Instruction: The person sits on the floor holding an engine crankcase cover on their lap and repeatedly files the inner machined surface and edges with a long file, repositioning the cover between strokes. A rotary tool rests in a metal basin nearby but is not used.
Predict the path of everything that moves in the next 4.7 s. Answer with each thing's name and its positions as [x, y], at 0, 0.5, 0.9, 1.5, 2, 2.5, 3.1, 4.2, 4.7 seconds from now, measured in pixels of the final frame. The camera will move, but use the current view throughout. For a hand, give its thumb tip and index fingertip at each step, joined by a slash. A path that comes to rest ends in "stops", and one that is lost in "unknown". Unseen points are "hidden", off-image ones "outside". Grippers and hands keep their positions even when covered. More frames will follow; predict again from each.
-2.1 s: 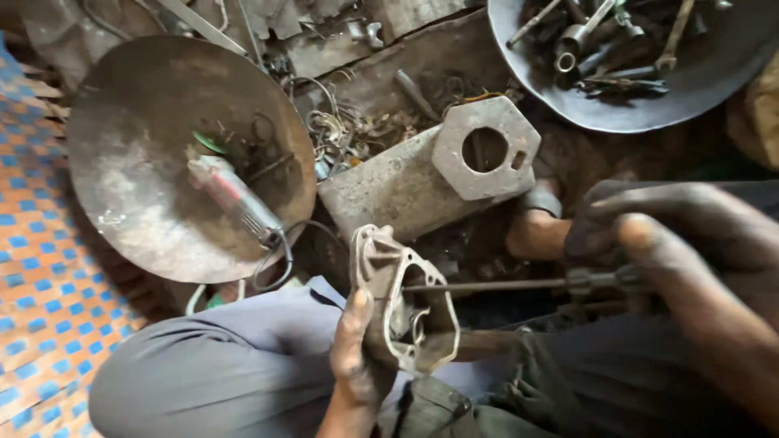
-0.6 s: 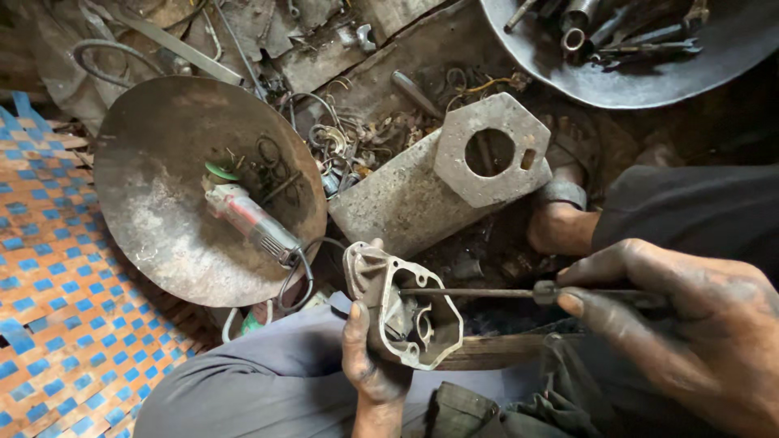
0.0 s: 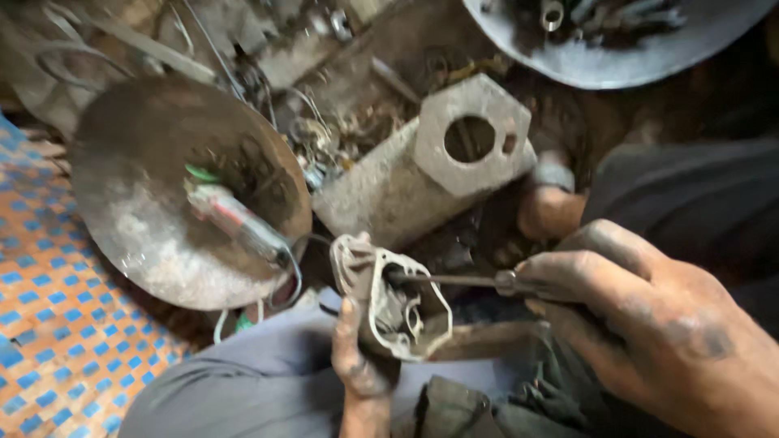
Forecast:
gray metal crankcase cover: [393, 299] [381, 294] [381, 292] [386, 294] [380, 295] [376, 297] [377, 301] [382, 303] [373, 299]
long screwdriver-like file with dark handle: [502, 282] [512, 283] [510, 289] [517, 289] [518, 285] [520, 281] [518, 281] [513, 301] [519, 299]
left hand: [340, 301]/[369, 252] [324, 296]/[355, 244] [324, 296]/[351, 243] [327, 299]/[352, 240] [318, 306]/[356, 243] [305, 308]/[355, 243] [319, 314]/[356, 251] [333, 316]/[353, 249] [321, 314]/[340, 245]
right hand: [545, 322]/[532, 269] [543, 308]/[541, 270] [544, 313]/[540, 276] [556, 322]/[558, 280] [566, 310]/[565, 275] [564, 290]/[570, 267] [577, 280]/[570, 269] [544, 330]/[535, 292] [549, 330]/[538, 285]

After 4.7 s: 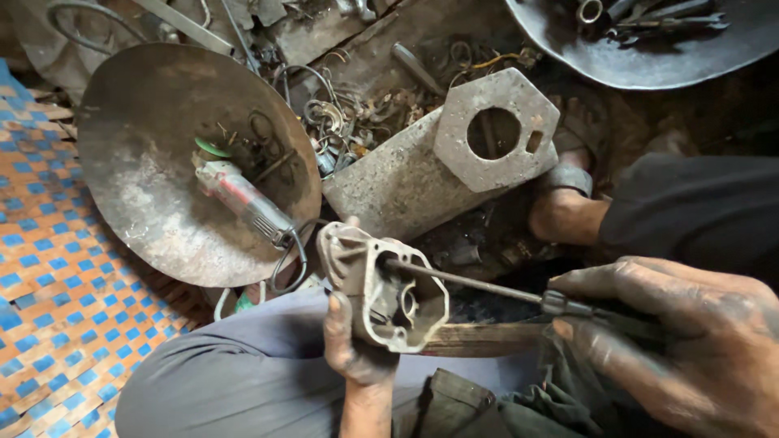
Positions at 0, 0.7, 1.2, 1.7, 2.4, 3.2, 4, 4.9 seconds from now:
gray metal crankcase cover: [385, 290] [384, 290] [385, 293] [386, 294] [387, 296] [395, 300] [395, 304] [390, 309]
long screwdriver-like file with dark handle: [539, 301] [532, 316] [530, 317] [532, 323] [537, 321] [543, 319] [543, 313] [535, 334]
left hand: [333, 300]/[354, 232] [333, 302]/[349, 237] [334, 306]/[348, 237] [336, 307]/[353, 237] [340, 311]/[353, 244] [347, 314]/[375, 252] [348, 316]/[370, 243] [346, 321]/[366, 248]
right hand: [570, 335]/[560, 288] [565, 344]/[558, 311] [564, 347]/[556, 315] [565, 351]/[554, 323] [578, 351]/[562, 320] [574, 352]/[565, 304] [565, 349]/[562, 304] [554, 357]/[543, 314]

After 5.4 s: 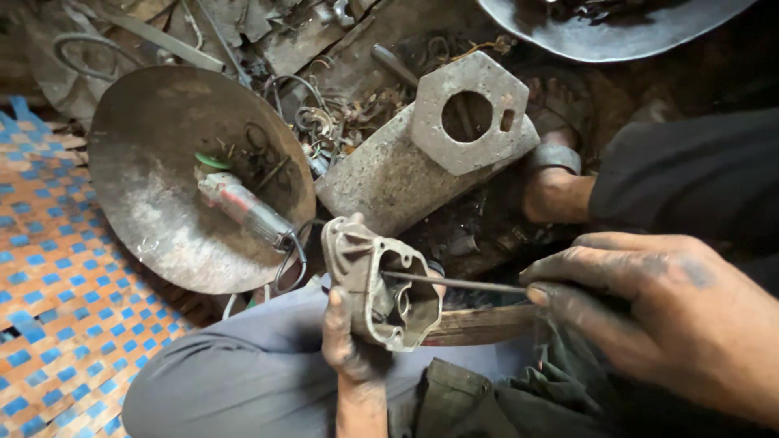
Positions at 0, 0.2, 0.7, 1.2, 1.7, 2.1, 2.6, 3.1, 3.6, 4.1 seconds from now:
gray metal crankcase cover: [381, 286] [383, 289] [396, 301] [417, 334] [424, 392] [421, 380] [413, 393] [403, 421] [401, 398] [399, 396]
long screwdriver-like file with dark handle: [520, 290] [514, 283] [537, 296] [561, 362] [527, 404] [542, 419] [537, 396] [527, 380] [524, 372] [514, 371]
left hand: [330, 297]/[360, 236] [333, 300]/[355, 238] [337, 298]/[372, 250] [347, 334]/[385, 280] [359, 392]/[396, 339] [357, 380]/[388, 334] [360, 406]/[383, 341] outside/[362, 353] [339, 418]/[364, 343] [339, 415]/[374, 341]
right hand: [544, 311]/[531, 274] [547, 321]/[531, 282] [553, 300]/[546, 252] [596, 377]/[618, 297] [536, 414]/[630, 348] [558, 411]/[647, 381] [568, 399]/[625, 333] [563, 381]/[595, 314] [557, 376]/[592, 316] [552, 373]/[584, 313]

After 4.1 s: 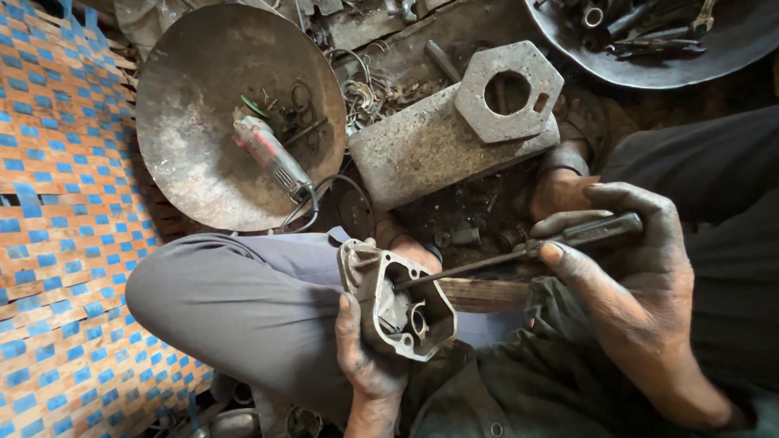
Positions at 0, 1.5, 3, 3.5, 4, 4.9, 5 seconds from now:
long screwdriver-like file with dark handle: [522, 253] [523, 258] [533, 277] [543, 284] stops
left hand: [340, 299]/[384, 252] [344, 298]/[373, 247] [353, 301]/[379, 246] [364, 298]/[380, 242] [366, 298]/[389, 238] [361, 296]/[394, 239] [365, 297]/[398, 244]
right hand: [557, 254]/[594, 196] [566, 247]/[588, 191] [568, 257]/[582, 247] [581, 298]/[574, 269] [577, 302]/[575, 245] [574, 299]/[571, 233] [572, 300]/[572, 241]

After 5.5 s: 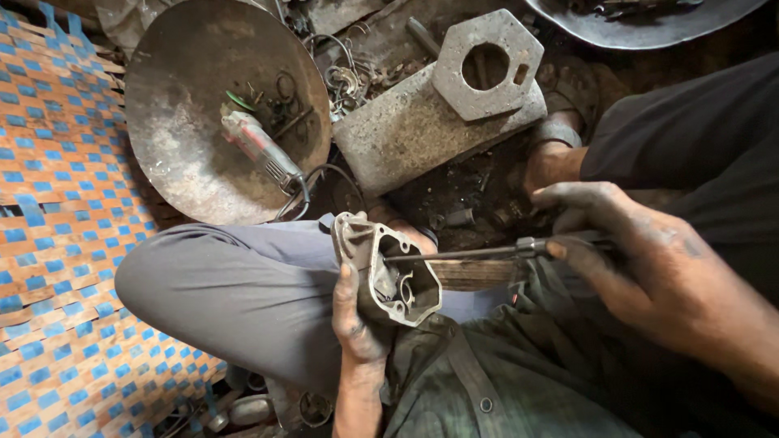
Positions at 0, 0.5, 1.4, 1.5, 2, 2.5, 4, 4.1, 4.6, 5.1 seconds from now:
gray metal crankcase cover: [386, 271] [389, 271] [386, 269] [387, 269] [386, 272] [405, 270] [397, 267] [398, 267] [400, 267] [404, 260]
long screwdriver-like file with dark handle: [520, 248] [520, 245] [519, 261] [520, 261] [521, 259] [535, 277] [533, 272] [537, 282] [541, 269] [551, 269]
left hand: [342, 270]/[368, 215] [347, 271]/[397, 233] [343, 270]/[372, 216] [343, 270]/[382, 219] [348, 275]/[364, 213] [375, 277]/[388, 206] [364, 266]/[375, 207] [367, 268]/[375, 208] [369, 272]/[376, 207] [376, 262]/[388, 207]
right hand: [553, 256]/[541, 202] [547, 255]/[533, 199] [548, 285]/[540, 250] [548, 285]/[539, 250] [551, 284]/[538, 248] [555, 298]/[537, 265] [555, 274]/[539, 246] [552, 291]/[531, 260] [550, 279]/[535, 251] [557, 263]/[540, 257]

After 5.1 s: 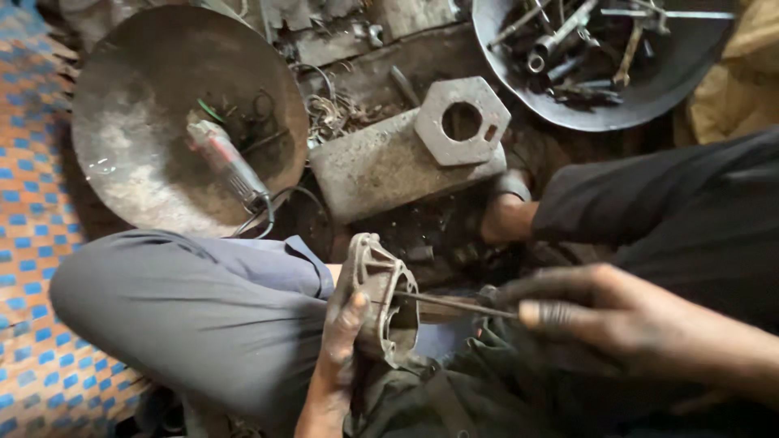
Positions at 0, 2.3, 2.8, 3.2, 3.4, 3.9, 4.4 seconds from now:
gray metal crankcase cover: [381, 298] hidden [347, 280] [337, 287] stops
long screwdriver-like file with dark handle: [517, 316] hidden [417, 255] [350, 253] [365, 239] [379, 227] [368, 222]

